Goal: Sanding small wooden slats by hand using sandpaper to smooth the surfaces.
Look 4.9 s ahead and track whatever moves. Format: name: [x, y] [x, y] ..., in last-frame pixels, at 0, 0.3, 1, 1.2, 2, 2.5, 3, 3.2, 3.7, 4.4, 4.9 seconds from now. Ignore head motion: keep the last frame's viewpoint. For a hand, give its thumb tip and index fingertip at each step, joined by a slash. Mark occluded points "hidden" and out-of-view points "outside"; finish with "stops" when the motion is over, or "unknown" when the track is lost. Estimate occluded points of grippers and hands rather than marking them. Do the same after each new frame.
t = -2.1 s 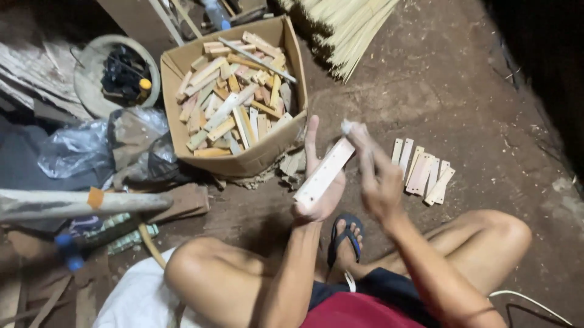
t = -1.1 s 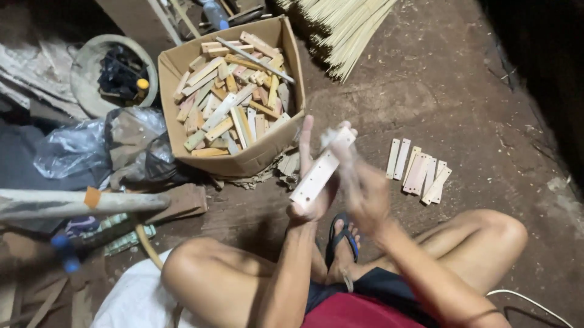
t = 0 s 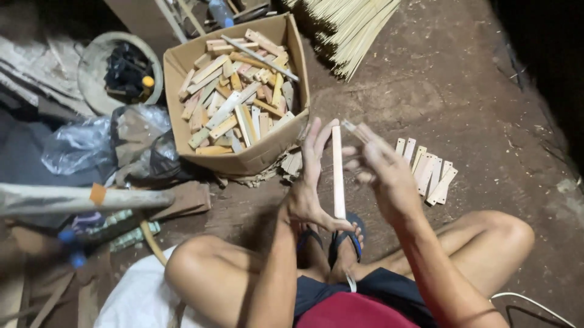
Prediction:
pale wooden slat with drilled holes: [339, 172] [347, 172] [327, 181] [321, 183] [314, 184] [318, 174] [316, 173] [312, 183] [313, 173] [316, 173] [310, 171]
small piece of sandpaper: [356, 132] [354, 137] [348, 149] [330, 158] [330, 144] [299, 193] [290, 199] [328, 142] [324, 148] [297, 201] [293, 190]
left hand: [351, 239]/[316, 120] [356, 238]/[322, 127] [319, 238]/[300, 131] [306, 230]/[301, 134] [290, 230]/[280, 135] [302, 212]/[279, 137] [292, 202]/[288, 133] [286, 229]/[277, 133] [294, 220]/[279, 130] [285, 225]/[281, 132] [282, 212]/[276, 131]
right hand: [367, 144]/[362, 124] [348, 160]/[347, 138] [358, 164]/[344, 152] [337, 177]/[327, 154] [337, 174]/[322, 155] [319, 207]/[303, 179] [321, 200]/[305, 176] [334, 170]/[324, 146] [329, 191]/[321, 163] [323, 210]/[304, 183] [321, 200]/[308, 177]

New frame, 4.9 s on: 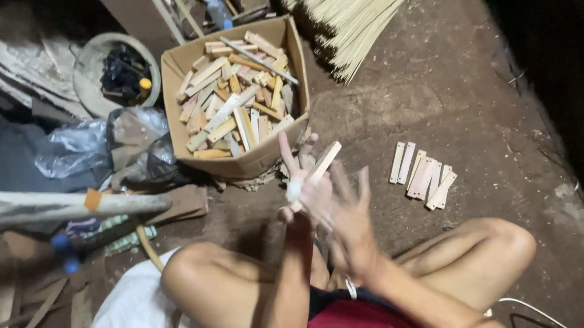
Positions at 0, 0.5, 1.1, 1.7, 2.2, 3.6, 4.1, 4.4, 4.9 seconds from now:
pale wooden slat with drilled holes: [317, 175] [319, 180] [320, 180] [316, 177] [318, 181] [317, 189] [320, 184] [320, 180] [329, 180]
small piece of sandpaper: [298, 193] [320, 165] [308, 184] [307, 195] [318, 170] [339, 148] [306, 196] [311, 188] [328, 163]
left hand: [287, 216]/[283, 132] [287, 228]/[286, 134] [290, 229]/[285, 131] [282, 219]/[283, 129] [298, 198]/[285, 132] [299, 235]/[280, 134] [327, 191]/[277, 136] [313, 208]/[282, 131] [300, 228]/[290, 128]
right hand: [326, 205]/[314, 180] [340, 195]/[325, 168] [337, 204]/[317, 179] [334, 202]/[317, 184] [339, 196]/[322, 175] [349, 177]/[333, 154] [340, 213]/[312, 188] [336, 209]/[316, 183] [342, 196]/[332, 161]

